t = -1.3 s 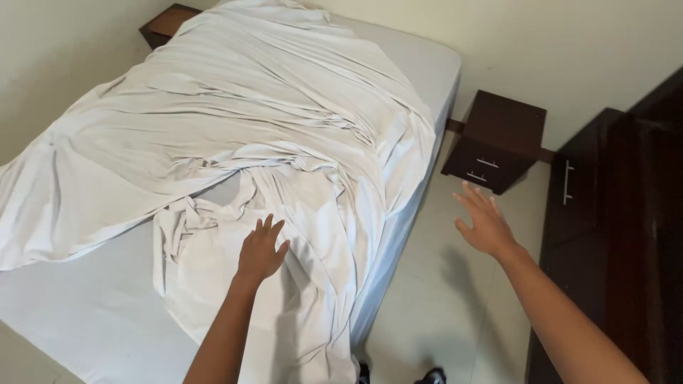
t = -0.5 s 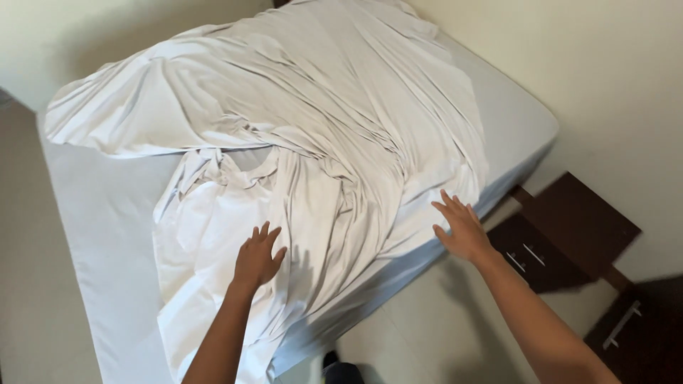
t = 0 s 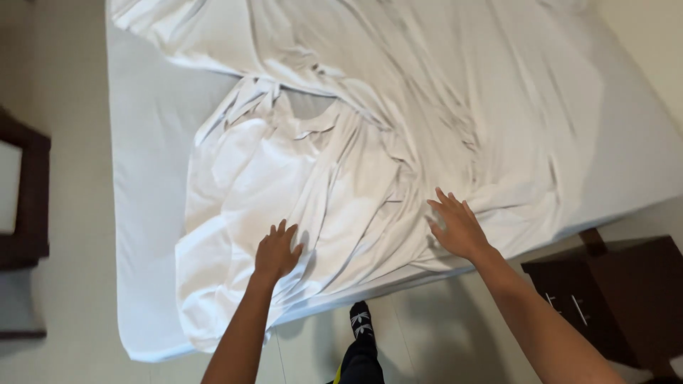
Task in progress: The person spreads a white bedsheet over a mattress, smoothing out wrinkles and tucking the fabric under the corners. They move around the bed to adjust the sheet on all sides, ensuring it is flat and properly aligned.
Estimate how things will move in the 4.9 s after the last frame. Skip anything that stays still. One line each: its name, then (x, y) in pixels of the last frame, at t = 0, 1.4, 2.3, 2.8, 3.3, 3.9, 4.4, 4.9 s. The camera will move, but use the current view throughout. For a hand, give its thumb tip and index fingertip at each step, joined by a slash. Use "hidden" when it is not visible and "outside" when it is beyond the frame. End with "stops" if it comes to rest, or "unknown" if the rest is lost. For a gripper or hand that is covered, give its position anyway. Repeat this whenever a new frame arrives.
white bedsheet: (390, 123) (373, 86) (370, 95) (340, 99) (355, 102) (397, 94) (155, 17) (155, 17)
left hand: (301, 246)/(294, 225) (329, 246)/(318, 229) (329, 246)/(320, 233) (323, 250)/(318, 238) (285, 240)/(282, 226) (349, 249)/(348, 212) (350, 245)/(353, 216) (303, 261)/(306, 230)
right hand: (432, 225)/(429, 201) (388, 219)/(380, 197) (386, 214)/(380, 198) (387, 212)/(382, 202) (359, 236)/(355, 220) (393, 255)/(397, 226) (400, 251)/(405, 221) (397, 280)/(410, 247)

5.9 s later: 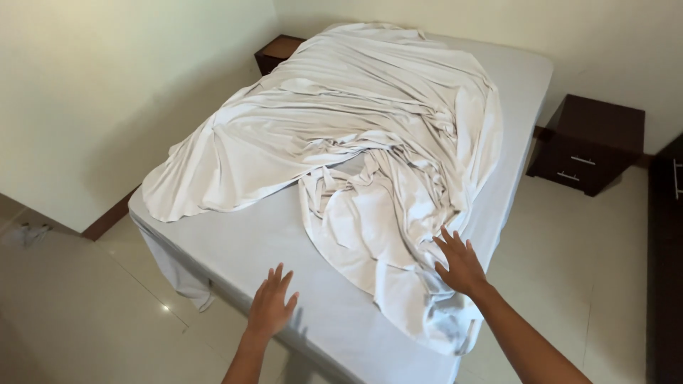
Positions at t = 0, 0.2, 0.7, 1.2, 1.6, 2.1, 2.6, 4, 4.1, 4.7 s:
white bedsheet: (368, 133) (368, 133) (368, 133) (368, 133) (368, 133) (364, 164) (351, 153) (358, 156) (361, 156) (346, 152)
left hand: (297, 294)/(290, 273) (277, 291)/(272, 269) (296, 277)/(294, 256) (329, 276)/(329, 257) (342, 275)/(342, 257) (348, 263)/(349, 229) (314, 246)/(323, 233) (287, 262)/(289, 242) (280, 257)/(290, 242) (292, 273)/(303, 245)
right hand: (436, 266)/(435, 239) (422, 268)/(421, 240) (410, 282)/(413, 257) (376, 285)/(378, 259) (379, 284)/(374, 265) (348, 267)/(346, 248) (333, 267)/(330, 239) (366, 276)/(356, 241) (363, 279)/(355, 241) (312, 287)/(303, 250)

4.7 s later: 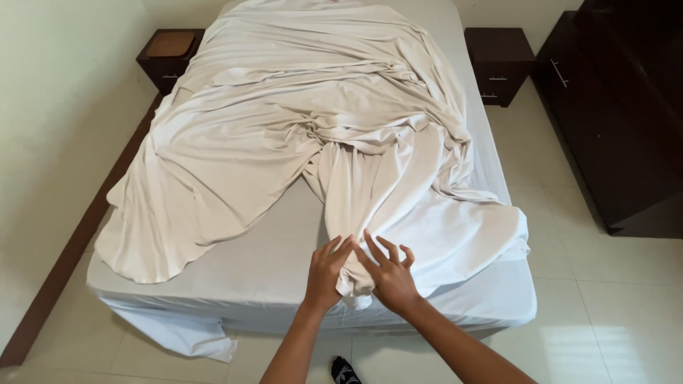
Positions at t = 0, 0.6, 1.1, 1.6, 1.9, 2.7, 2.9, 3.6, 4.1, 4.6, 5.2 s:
white bedsheet: (326, 128) (309, 150) (278, 166) (292, 161) (289, 163) (327, 171) (327, 179) (371, 167) (391, 165) (404, 163) (419, 161)
left hand: (352, 272)/(354, 239) (290, 320)/(292, 287) (247, 329)/(244, 299) (296, 328)/(283, 277) (286, 299)/(291, 276) (328, 320)/(317, 282) (359, 332)/(345, 284) (364, 311)/(373, 288) (423, 305)/(420, 264) (415, 305)/(429, 273) (433, 295)/(439, 261)
right hand: (375, 276)/(355, 244) (375, 267)/(351, 243) (333, 293)/(302, 272) (321, 291)/(293, 268) (317, 289)/(297, 270) (377, 298)/(349, 267) (370, 309)/(344, 279) (461, 269)/(446, 240) (441, 301)/(422, 262) (472, 266)/(470, 243) (463, 289)/(446, 267)

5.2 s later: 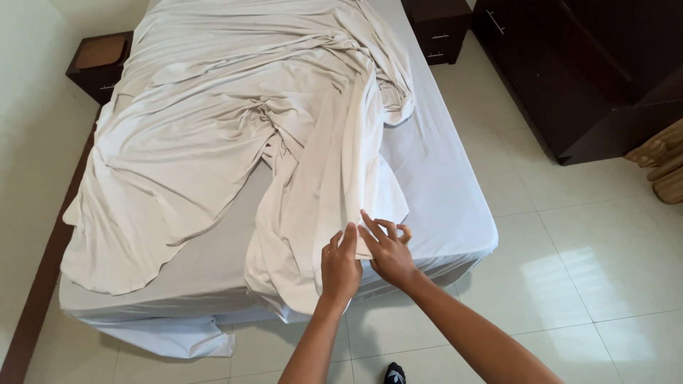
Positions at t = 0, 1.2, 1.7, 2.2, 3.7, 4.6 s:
white bedsheet: (272, 117) (267, 117) (270, 117) (263, 111) (314, 117) (300, 113)
left hand: (351, 258)/(353, 225) (390, 244)/(386, 212) (385, 250)/(393, 225) (359, 243)/(370, 221) (465, 215)/(477, 195) (424, 217)/(436, 189)
right hand: (381, 249)/(361, 229) (410, 243)/(399, 216) (393, 225)/(395, 192) (416, 202)/(407, 174) (483, 201)/(486, 180) (452, 198)/(441, 177)

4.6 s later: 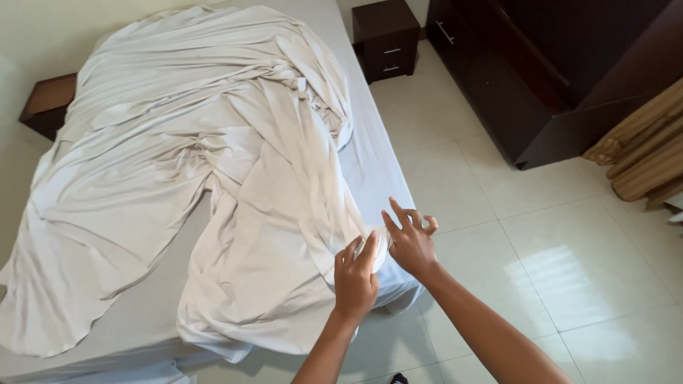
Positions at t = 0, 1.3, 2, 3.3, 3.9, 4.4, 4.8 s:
white bedsheet: (219, 160) (245, 164) (251, 153) (235, 162) (210, 165) (191, 172) (201, 165)
left hand: (365, 264)/(373, 233) (450, 243)/(453, 222) (439, 260)/(447, 237) (433, 261)/(447, 241) (382, 272)/(397, 253) (380, 265)/(392, 247) (414, 280)/(407, 232)
right hand: (399, 236)/(385, 215) (459, 245)/(449, 220) (440, 228)/(440, 197) (437, 258)/(433, 215) (433, 228)/(423, 201) (438, 242)/(445, 210) (424, 260)/(417, 226)

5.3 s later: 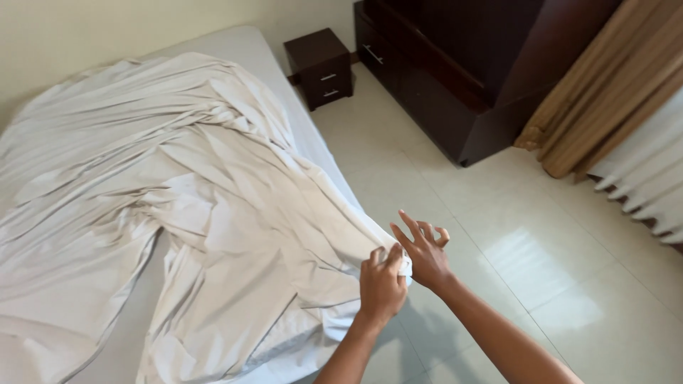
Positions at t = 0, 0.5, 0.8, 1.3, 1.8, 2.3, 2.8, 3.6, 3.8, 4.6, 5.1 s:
white bedsheet: (181, 203) (190, 195) (195, 201) (205, 204) (164, 194) stops
left hand: (401, 266)/(398, 245) (398, 285)/(400, 263) (408, 283)/(411, 262) (424, 275)/(427, 254) (409, 287)/(403, 269) (305, 312)/(294, 286) (182, 372)/(170, 348) outside outside outside outside
right hand: (402, 252)/(394, 226) (410, 241)/(399, 220) (433, 238)/(430, 213) (482, 238)/(473, 216) (441, 259)/(435, 237) (382, 268)/(376, 243) (306, 294)/(295, 266) (178, 322)/(158, 296) (158, 323)/(140, 295) (68, 338)/(46, 310) (33, 350)/(19, 321)

